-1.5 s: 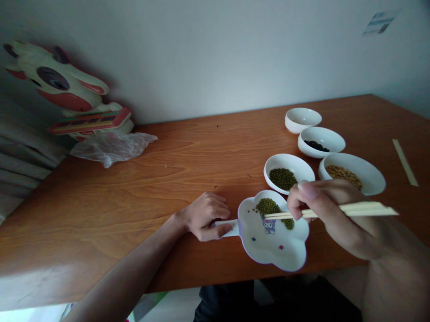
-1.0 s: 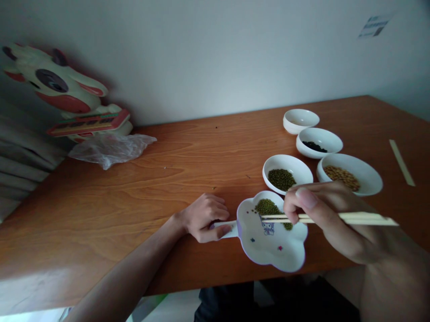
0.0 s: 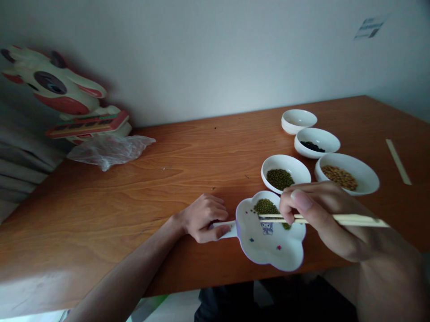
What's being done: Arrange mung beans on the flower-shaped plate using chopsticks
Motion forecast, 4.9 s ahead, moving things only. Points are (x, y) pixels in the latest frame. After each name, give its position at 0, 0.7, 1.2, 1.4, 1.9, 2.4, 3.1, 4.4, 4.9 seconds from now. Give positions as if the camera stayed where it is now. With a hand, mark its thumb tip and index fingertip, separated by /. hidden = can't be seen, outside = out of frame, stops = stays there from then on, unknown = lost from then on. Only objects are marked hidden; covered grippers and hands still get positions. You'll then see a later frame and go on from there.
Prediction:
pair of wooden chopsticks: (318, 219) (342, 214) (410, 191) (342, 210) (314, 210) (303, 209) (302, 207) (301, 209) (306, 208)
right hand: (289, 202)/(297, 224) (321, 189)/(314, 224) outside/(357, 193) (325, 181)/(314, 215) (295, 188)/(300, 217) (287, 189)/(292, 215) (285, 186)/(292, 215) (284, 188)/(290, 216) (292, 186)/(293, 216)

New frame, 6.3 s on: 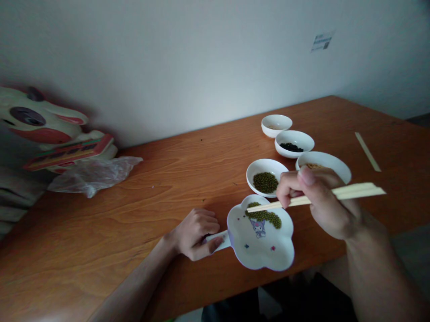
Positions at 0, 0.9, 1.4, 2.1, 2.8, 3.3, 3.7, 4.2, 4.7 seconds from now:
pair of wooden chopsticks: (309, 199) (281, 206) (280, 207) (286, 208) (358, 169) (294, 206) (289, 212) (288, 215) (317, 197)
right hand: (299, 175)/(290, 210) (266, 189)/(273, 213) (265, 189)/(269, 214) (272, 188)/(276, 217) (426, 120)/(335, 172) (279, 190)/(276, 216) (275, 197)/(274, 221) (271, 201)/(271, 223) (353, 162)/(310, 202)

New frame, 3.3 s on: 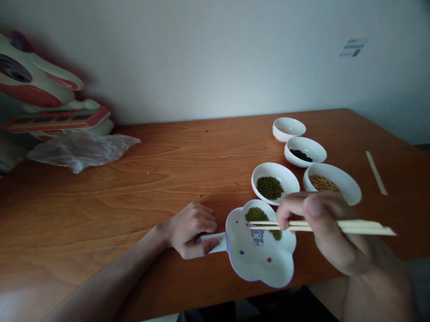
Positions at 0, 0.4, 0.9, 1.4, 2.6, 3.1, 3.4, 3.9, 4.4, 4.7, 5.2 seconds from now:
pair of wooden chopsticks: (314, 226) (307, 231) (304, 234) (342, 220) (338, 230) (330, 236) (328, 234) (321, 234) (321, 235) (353, 237) (401, 227)
left hand: (216, 243)/(204, 241) (217, 244)/(205, 242) (216, 244)/(204, 241) (216, 243)/(204, 242) (235, 216)/(224, 223) stops
right hand: (301, 205)/(286, 230) (294, 212)/(283, 235) (287, 215)/(279, 237) (409, 190)/(329, 223) (321, 201)/(308, 231) (306, 214)/(303, 237) (305, 211)/(300, 236) (299, 210)/(299, 236) (294, 212)/(298, 237) (333, 207)/(317, 240) outside/(358, 228)

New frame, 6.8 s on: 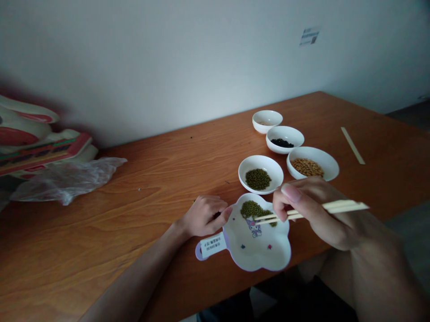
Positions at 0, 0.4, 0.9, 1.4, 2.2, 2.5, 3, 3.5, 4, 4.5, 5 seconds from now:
pair of wooden chopsticks: (306, 213) (302, 214) (332, 208) (353, 200) (312, 213) (310, 214) (308, 218) (310, 220) (311, 221) (308, 217) (360, 179)
right hand: (284, 193)/(289, 220) (279, 198)/(287, 221) (317, 181)/(305, 220) (357, 165)/(320, 207) (291, 194)/(296, 221) (289, 194)/(293, 221) (281, 201)/(289, 224) (280, 206)/(293, 228) (282, 204)/(293, 228) (283, 200)/(292, 226) (410, 137)/(327, 181)

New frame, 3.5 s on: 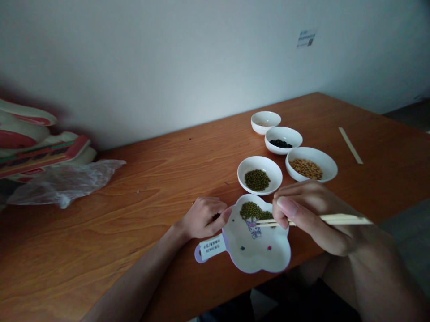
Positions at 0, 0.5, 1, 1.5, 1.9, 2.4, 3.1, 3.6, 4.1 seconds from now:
pair of wooden chopsticks: (309, 221) (310, 221) (307, 218) (358, 178) (330, 203) (303, 213) (303, 214) (315, 212) (308, 216)
right hand: (278, 207)/(292, 228) (281, 205)/(292, 229) (282, 201)/(292, 226) (406, 137)/(326, 181) (331, 172)/(302, 213) (287, 198)/(288, 221) (291, 199)/(290, 224) (301, 195)/(299, 222) (291, 198)/(293, 223)

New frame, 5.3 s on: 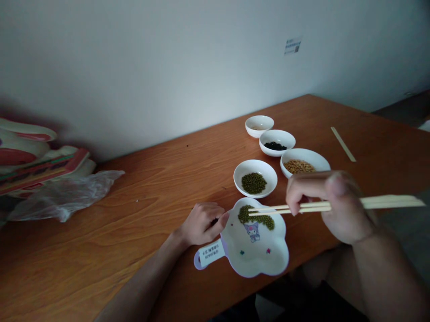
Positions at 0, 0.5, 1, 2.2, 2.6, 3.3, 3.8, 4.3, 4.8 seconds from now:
pair of wooden chopsticks: (327, 207) (290, 213) (289, 213) (304, 210) (295, 212) (294, 217) (298, 215) (295, 216) (295, 216)
right hand: (331, 181)/(299, 218) (277, 195)/(280, 221) (278, 196)/(280, 222) (298, 192)/(291, 223) (285, 193)/(284, 222) (280, 200)/(285, 225) stops

